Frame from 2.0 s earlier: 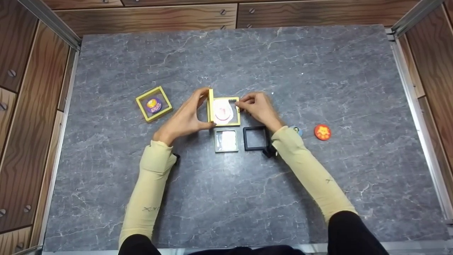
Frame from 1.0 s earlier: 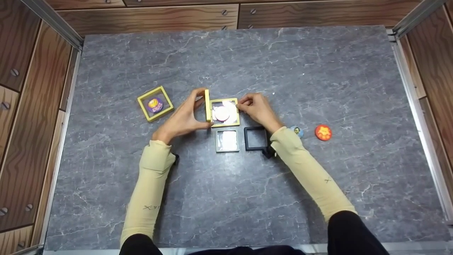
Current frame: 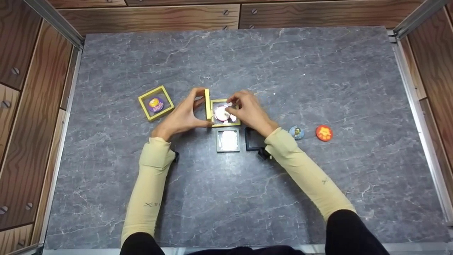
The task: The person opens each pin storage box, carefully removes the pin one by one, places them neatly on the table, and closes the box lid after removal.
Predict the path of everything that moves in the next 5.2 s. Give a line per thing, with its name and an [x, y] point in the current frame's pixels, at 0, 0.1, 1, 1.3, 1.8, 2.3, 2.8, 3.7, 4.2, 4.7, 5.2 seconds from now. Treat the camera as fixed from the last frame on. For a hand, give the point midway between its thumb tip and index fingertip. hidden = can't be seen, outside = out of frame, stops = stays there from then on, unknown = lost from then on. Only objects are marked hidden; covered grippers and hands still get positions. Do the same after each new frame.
white pin with red flower: [222, 113] [222, 113] [222, 113] [222, 113] [223, 113] [228, 111] [239, 109] [263, 108] [281, 108] [293, 108] [307, 107]
right hand: [233, 111] [229, 113] [225, 118] [225, 118] [225, 119] [231, 115] [240, 113] [265, 113] [283, 112] [294, 113] [307, 111]

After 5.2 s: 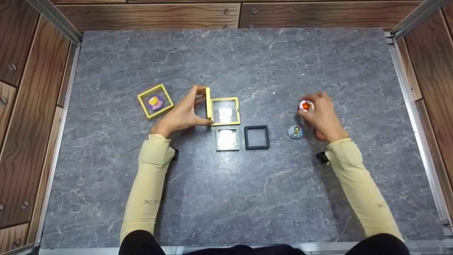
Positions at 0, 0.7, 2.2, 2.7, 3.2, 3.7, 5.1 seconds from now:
white pin with red flower: [306, 106] [317, 106] stops
left hand: [218, 112] [218, 111] [227, 112] [229, 112] [230, 113] stops
right hand: [306, 111] [316, 111] [318, 107] [301, 98] [270, 99] [244, 100] [241, 105]

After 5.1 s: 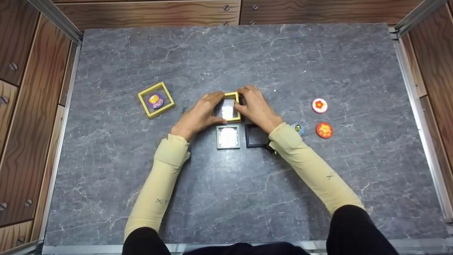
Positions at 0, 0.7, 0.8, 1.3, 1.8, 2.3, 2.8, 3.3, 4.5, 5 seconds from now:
left hand: [233, 112] [233, 112] [233, 112] [233, 112] [233, 112] [233, 112] [233, 112] [233, 113] [177, 95] [172, 96]

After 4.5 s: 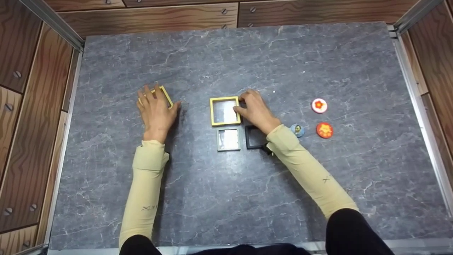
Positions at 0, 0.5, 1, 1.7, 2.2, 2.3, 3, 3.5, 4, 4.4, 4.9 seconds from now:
yellow square pin box: [156, 103] [156, 103] [156, 103] [161, 105] [162, 105] [162, 106] [178, 106] [191, 108] [200, 110] [204, 111] [212, 112]
purple pin with yellow figure: hidden hidden hidden hidden hidden hidden [178, 105] [191, 107] [198, 108] [203, 110] [211, 110]
left hand: [177, 98] [172, 100] [173, 98] [176, 100] [173, 99] [174, 99] [188, 101] [202, 103] [209, 103] [213, 105] [220, 108]
right hand: [243, 110] [243, 105] [239, 99] [224, 101] [216, 105] [215, 105] [211, 104] [213, 106] [217, 107] [219, 105] [221, 104]

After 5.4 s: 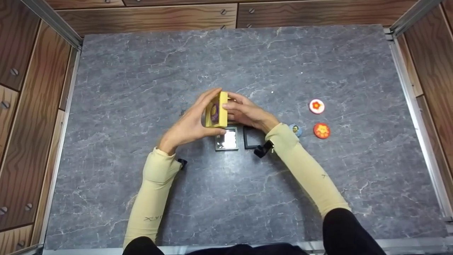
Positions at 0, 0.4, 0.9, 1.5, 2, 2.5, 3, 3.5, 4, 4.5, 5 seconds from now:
yellow square pin box: [217, 110] [217, 110] [221, 114] [221, 113] [225, 114] [229, 115] [237, 109] [250, 105] [255, 102] stops
purple pin with yellow figure: [215, 113] [216, 114] [218, 118] [220, 117] [223, 117] [226, 116] [235, 109] [247, 106] [251, 103] stops
left hand: [231, 114] [232, 115] [234, 118] [235, 118] [241, 120] [244, 117] [247, 113] [253, 102] [255, 97] [256, 98] [254, 101]
right hand: [225, 105] [228, 107] [230, 111] [231, 109] [234, 111] [239, 110] [246, 106] [256, 97] [263, 95] [273, 98] [272, 100]

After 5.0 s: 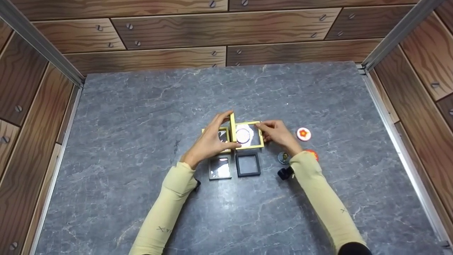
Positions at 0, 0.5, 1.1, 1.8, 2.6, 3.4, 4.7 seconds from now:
right hand: [262, 130] [262, 130] [262, 132] [261, 133] [260, 131] [243, 143] [243, 142]

